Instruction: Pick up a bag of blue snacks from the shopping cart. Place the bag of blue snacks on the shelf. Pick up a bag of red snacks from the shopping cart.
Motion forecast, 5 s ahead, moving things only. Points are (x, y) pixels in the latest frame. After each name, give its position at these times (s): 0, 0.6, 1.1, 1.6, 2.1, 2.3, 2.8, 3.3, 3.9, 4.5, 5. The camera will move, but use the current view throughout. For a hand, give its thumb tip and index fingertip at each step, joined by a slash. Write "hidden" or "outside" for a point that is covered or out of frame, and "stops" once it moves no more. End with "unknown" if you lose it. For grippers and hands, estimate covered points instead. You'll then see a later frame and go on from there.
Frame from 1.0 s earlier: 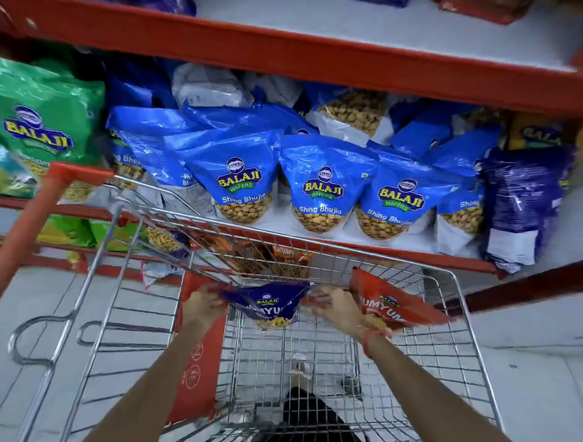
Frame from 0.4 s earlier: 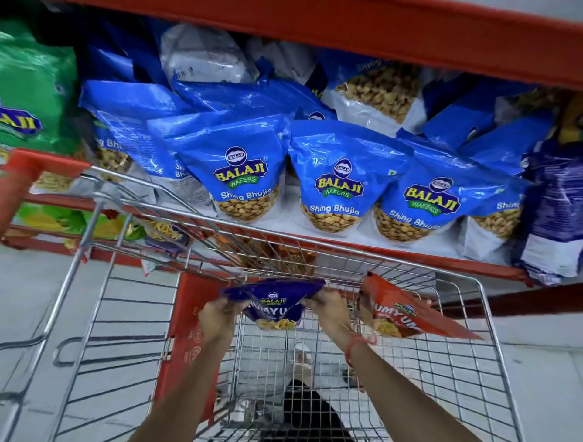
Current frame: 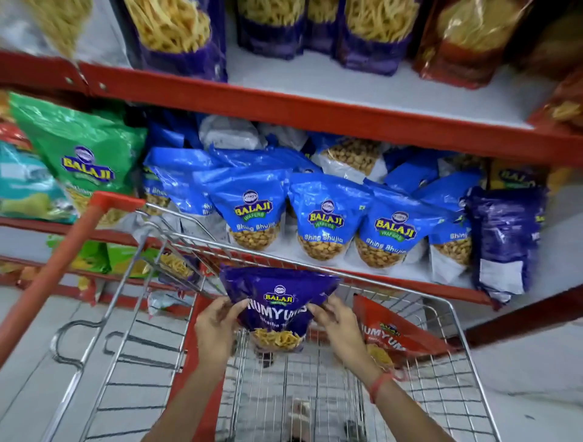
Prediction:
dark blue Numyums snack bag: (278, 308) (334, 129) outside outside outside outside outside stops
left hand: (246, 303)/(242, 312) (273, 89)/(271, 93) outside outside outside outside outside/(258, 6) (276, 75)/(299, 81) (343, 270)/(347, 267) (365, 322)/(355, 312) (354, 314)/(358, 315)
right hand: (312, 307)/(309, 295) (405, 107)/(408, 145) outside outside outside/(349, 17) outside/(343, 20) outside/(345, 34) (414, 78)/(378, 96) (425, 292)/(440, 286) (399, 349)/(411, 349) (417, 351)/(414, 351)

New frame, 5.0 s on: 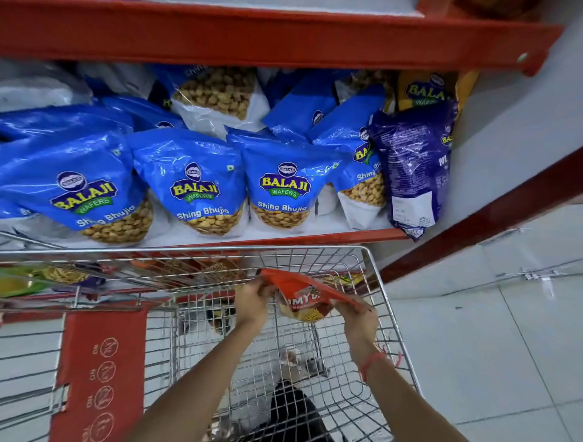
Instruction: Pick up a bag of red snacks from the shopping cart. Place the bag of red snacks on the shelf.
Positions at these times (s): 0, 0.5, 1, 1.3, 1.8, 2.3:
red Numyums snack bag: (307, 296) (291, 278) hidden hidden outside outside
left hand: (269, 284)/(275, 283) (235, 249)/(230, 263) unknown
right hand: (340, 303)/(339, 303) (331, 269)/(343, 277) outside unknown

